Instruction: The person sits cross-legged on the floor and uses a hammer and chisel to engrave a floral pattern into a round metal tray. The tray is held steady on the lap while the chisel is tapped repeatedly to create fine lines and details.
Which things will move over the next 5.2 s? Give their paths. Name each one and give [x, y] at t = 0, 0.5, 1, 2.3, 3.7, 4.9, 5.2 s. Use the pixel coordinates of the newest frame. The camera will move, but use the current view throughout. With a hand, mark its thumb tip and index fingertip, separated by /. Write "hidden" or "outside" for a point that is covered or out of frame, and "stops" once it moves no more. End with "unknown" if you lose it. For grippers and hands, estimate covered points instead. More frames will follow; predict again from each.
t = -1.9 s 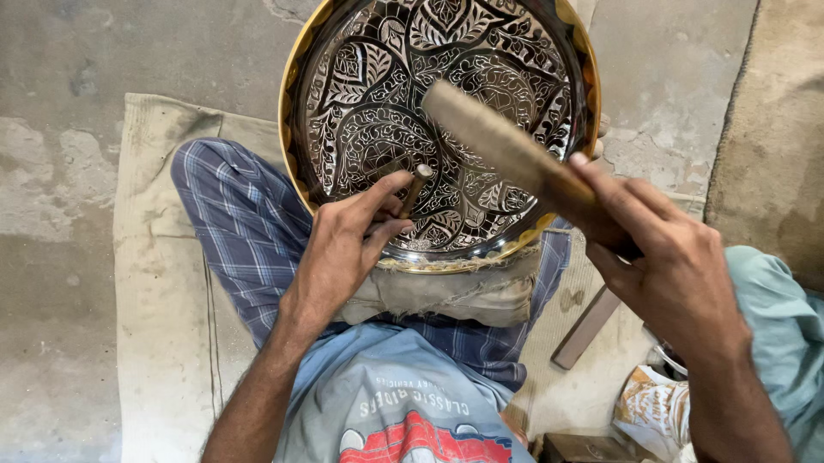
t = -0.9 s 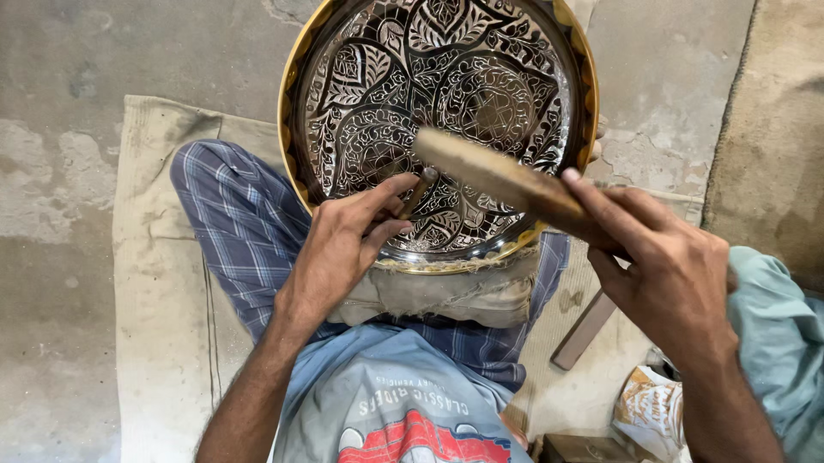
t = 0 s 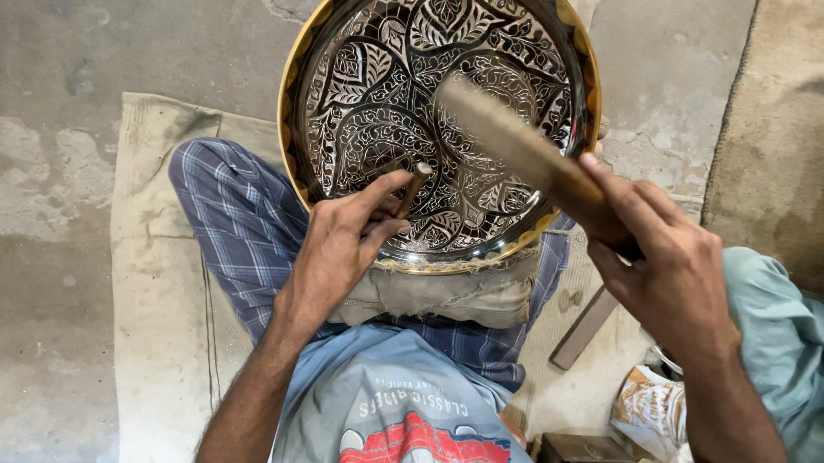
wooden mallet stick: [551, 174] [552, 173] [550, 185] [558, 211] [558, 180] [551, 196] [563, 178]
right hand: [592, 235]/[594, 151] [589, 229]/[593, 149] [597, 240]/[585, 168] [586, 250]/[560, 180] [587, 248]/[591, 170] [589, 247]/[582, 177] [579, 246]/[600, 171]

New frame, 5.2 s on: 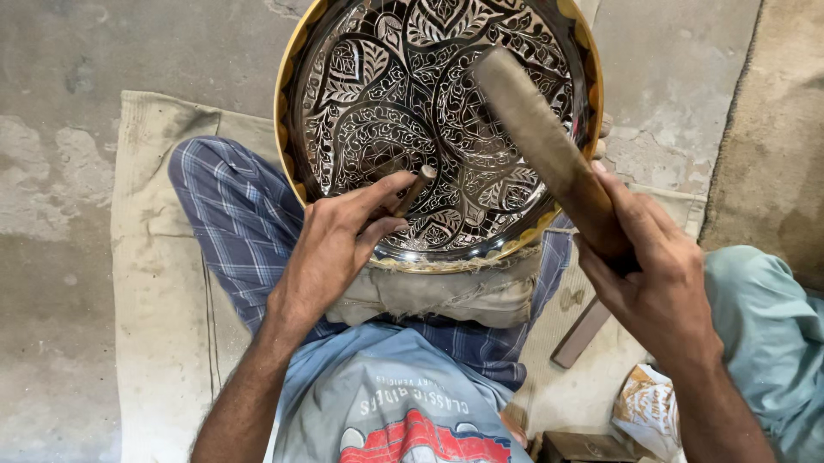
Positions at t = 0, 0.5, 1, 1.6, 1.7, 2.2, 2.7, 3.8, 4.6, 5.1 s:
wooden mallet stick: [566, 174] [541, 207] [539, 222] [543, 215] [542, 211] [547, 181] [552, 192] [541, 205] [533, 220] [543, 207]
small metal chisel: [412, 193] [415, 195] [416, 197] [406, 190] [407, 190] [406, 186] [404, 187] [412, 192] [413, 198] [394, 181]
left hand: [402, 226]/[409, 173] [403, 225]/[412, 170] [404, 222]/[415, 171] [401, 224]/[405, 166] [402, 222]/[405, 165] [401, 222]/[401, 167] [402, 220]/[401, 165] [402, 222]/[409, 170] [401, 219]/[415, 170] [394, 216]/[394, 164]
right hand: [583, 243]/[605, 167] [577, 271]/[575, 198] [582, 276]/[570, 206] [581, 276]/[575, 200] [585, 270]/[577, 196] [588, 253]/[587, 171] [601, 252]/[582, 172] [583, 273]/[571, 189] [575, 284]/[562, 206] [585, 270]/[584, 191]

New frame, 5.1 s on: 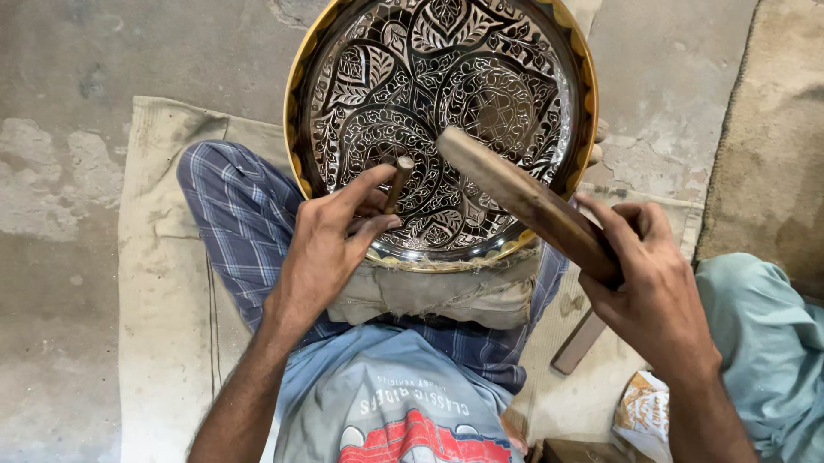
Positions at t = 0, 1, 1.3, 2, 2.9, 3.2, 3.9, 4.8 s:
wooden mallet stick: [543, 212] [529, 161] [527, 164] [540, 155] [531, 156] [544, 183] [544, 157] [552, 200]
right hand: [586, 275]/[584, 197] [567, 222]/[565, 136] [566, 224]/[552, 146] [565, 217]/[571, 140] [572, 214]/[562, 137] [579, 234]/[557, 155] [568, 230]/[569, 145] [576, 240]/[549, 178]

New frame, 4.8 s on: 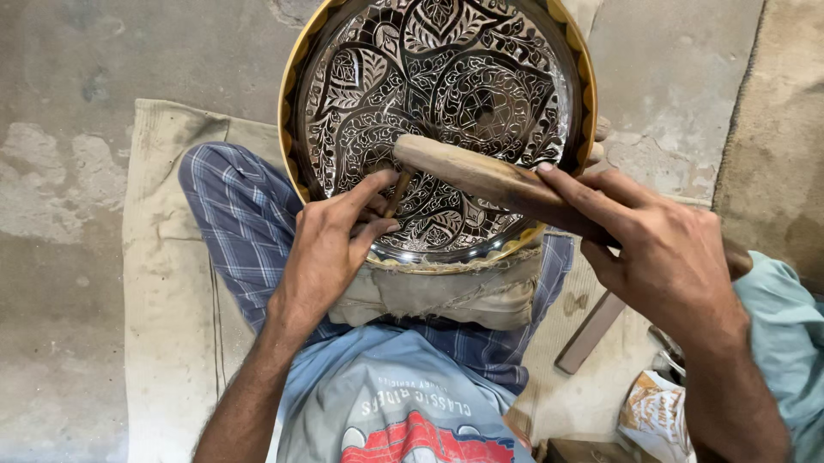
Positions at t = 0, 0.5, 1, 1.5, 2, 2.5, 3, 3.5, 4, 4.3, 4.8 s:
wooden mallet stick: [554, 199] [541, 180] [546, 155] [537, 167] [548, 187] [545, 165] [522, 140] [546, 155] [557, 165] [555, 161] [555, 168]
small metal chisel: [399, 190] [398, 187] [399, 187] [399, 188] [376, 189] [377, 191] stops
left hand: [395, 224]/[397, 169] [394, 222]/[394, 169] [393, 224]/[395, 169] [393, 223]/[395, 170] [391, 220]/[368, 167] [389, 218]/[366, 169] [390, 222]/[370, 176] [389, 218]/[363, 165] [392, 220]/[369, 176] [393, 220]/[368, 174] [394, 223]/[370, 181]
right hand: [578, 240]/[550, 177] [573, 237]/[553, 173] [580, 227]/[577, 140] [580, 238]/[569, 153] [587, 223]/[558, 158] [571, 204]/[535, 132] [558, 183]/[527, 105] [564, 183]/[522, 124] [562, 184]/[513, 142] [567, 190]/[519, 135] [557, 189]/[507, 141]

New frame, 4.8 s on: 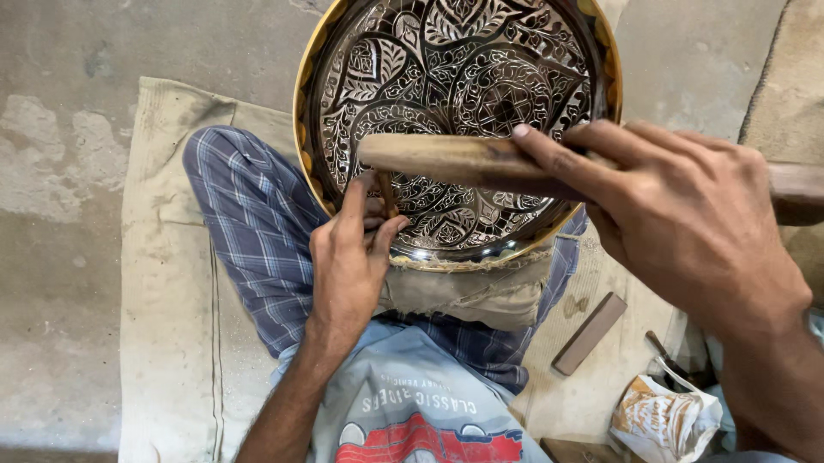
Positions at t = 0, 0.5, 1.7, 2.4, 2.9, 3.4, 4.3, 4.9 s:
wooden mallet stick: [573, 170] [561, 149] [556, 151] [562, 167] [551, 149] [520, 142] [555, 152] [555, 144]
left hand: [402, 220]/[379, 176] [398, 221]/[374, 169] [392, 221]/[369, 172] [395, 222]/[370, 187] [390, 224]/[364, 176] [397, 224]/[370, 191] stops
right hand: [574, 192]/[526, 141] [574, 171]/[536, 111] [583, 175]/[533, 117] [575, 178]/[508, 138] [579, 172]/[514, 107] [550, 184]/[510, 112] [565, 177]/[501, 119] [578, 162]/[517, 109]

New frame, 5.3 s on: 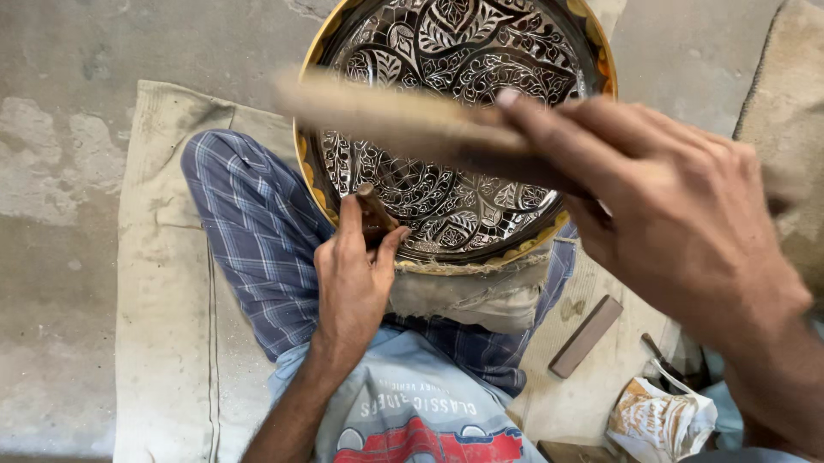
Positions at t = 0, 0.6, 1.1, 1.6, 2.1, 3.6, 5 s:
wooden mallet stick: [534, 144] [569, 155] [551, 143] [559, 207] [587, 202] [594, 163] [690, 288]
small metal chisel: [379, 210] [376, 212] [409, 193] [454, 209] [454, 206] [412, 184] [409, 174]
left hand: [403, 230]/[374, 201] [404, 226]/[373, 204] [424, 226]/[409, 177] [437, 237]/[461, 188] [434, 235]/[452, 188] [427, 216]/[405, 169] [411, 213]/[409, 163]
right hand: [557, 185]/[508, 105] [561, 167]/[494, 122] [590, 206]/[623, 132] [573, 264]/[591, 202] [598, 267]/[622, 195] [595, 187]/[556, 133] [528, 281]/[550, 271]

